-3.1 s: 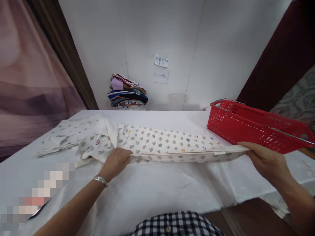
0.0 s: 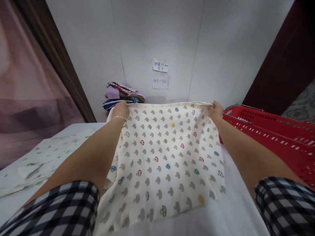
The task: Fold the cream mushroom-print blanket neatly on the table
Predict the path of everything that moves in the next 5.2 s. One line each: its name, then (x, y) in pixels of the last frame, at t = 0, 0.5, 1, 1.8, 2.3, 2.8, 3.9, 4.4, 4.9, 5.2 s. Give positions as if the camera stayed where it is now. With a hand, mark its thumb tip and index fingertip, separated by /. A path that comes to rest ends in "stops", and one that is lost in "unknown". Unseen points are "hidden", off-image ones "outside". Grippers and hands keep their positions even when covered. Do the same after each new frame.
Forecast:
cream mushroom-print blanket: (165, 161) (165, 165) (152, 98) (159, 166) (159, 183) (157, 179) (154, 162) (153, 164) (155, 161) (154, 161)
left hand: (125, 108)/(127, 107) (132, 120)/(133, 118) (90, 33)/(85, 34) (112, 221)/(122, 211) outside (140, 222)/(141, 214) (169, 197)/(178, 187) unknown
right hand: (212, 108)/(208, 107) (204, 118)/(202, 119) (233, 48)/(231, 48) (244, 179)/(238, 172) (261, 211)/(253, 202) (257, 195)/(247, 189) (196, 124)/(197, 123) (200, 125)/(200, 124) (195, 135)/(197, 132) (199, 138)/(201, 135)

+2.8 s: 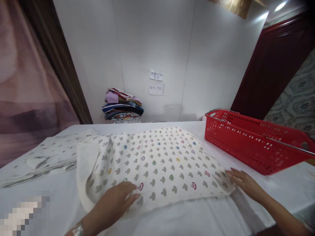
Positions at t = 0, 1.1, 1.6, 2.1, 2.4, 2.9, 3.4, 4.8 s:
cream mushroom-print blanket: (150, 165) (149, 156) (148, 161) (149, 156) (149, 156) (159, 158) (153, 159) (146, 163)
left hand: (136, 193)/(137, 191) (161, 184)/(168, 175) unknown
right hand: (229, 176)/(224, 174) (186, 125)/(187, 124) (189, 126)/(190, 125) (186, 135)/(188, 132) (189, 137)/(191, 134) (197, 153)/(194, 149) (184, 159)/(182, 152) unknown

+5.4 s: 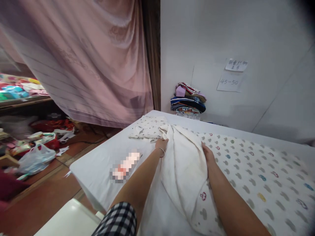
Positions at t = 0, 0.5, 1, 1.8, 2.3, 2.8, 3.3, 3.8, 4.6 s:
cream mushroom-print blanket: (226, 170) (222, 169) (222, 167) (226, 167) (226, 168) (224, 164) (221, 165) (224, 168) (228, 170)
left hand: (167, 140)/(167, 143) (157, 121)/(157, 123) (160, 133)/(158, 138) (181, 147)/(183, 143) (164, 131)/(168, 133) (163, 105)/(160, 99) unknown
right hand: (201, 144)/(196, 140) (200, 144)/(197, 139) (199, 144)/(197, 140) (189, 148)/(192, 138) (192, 145)/(196, 134) (190, 147)/(189, 136) (194, 144)/(195, 137) (195, 143)/(196, 136) (198, 141)/(196, 135)

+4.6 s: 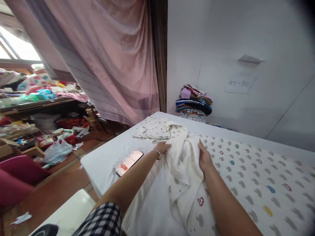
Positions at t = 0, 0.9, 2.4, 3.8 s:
cream mushroom-print blanket: (226, 176) (210, 178) (216, 185) (207, 172)
right hand: (198, 144)/(196, 138) (172, 157)/(170, 146) (170, 161)/(172, 150) (174, 164)/(175, 155)

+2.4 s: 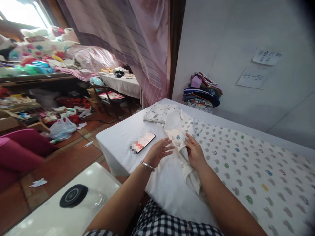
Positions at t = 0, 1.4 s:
cream mushroom-print blanket: (229, 164) (219, 154)
left hand: (167, 138)/(171, 140) (144, 145)/(136, 134)

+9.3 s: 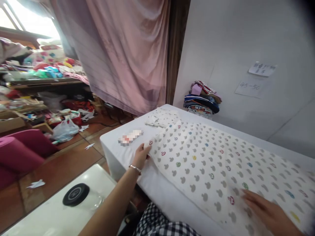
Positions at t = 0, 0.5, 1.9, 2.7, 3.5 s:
cream mushroom-print blanket: (217, 164) (209, 161) (200, 152) (221, 164) (224, 166)
left hand: (153, 145)/(150, 147) (157, 152)/(157, 148) (150, 148)/(151, 149) (160, 168)/(169, 164) (162, 171)/(169, 168)
right hand: (233, 192)/(228, 187) (154, 148)/(156, 144) (162, 138)/(159, 140) (211, 145)/(210, 142) (206, 127)/(208, 126)

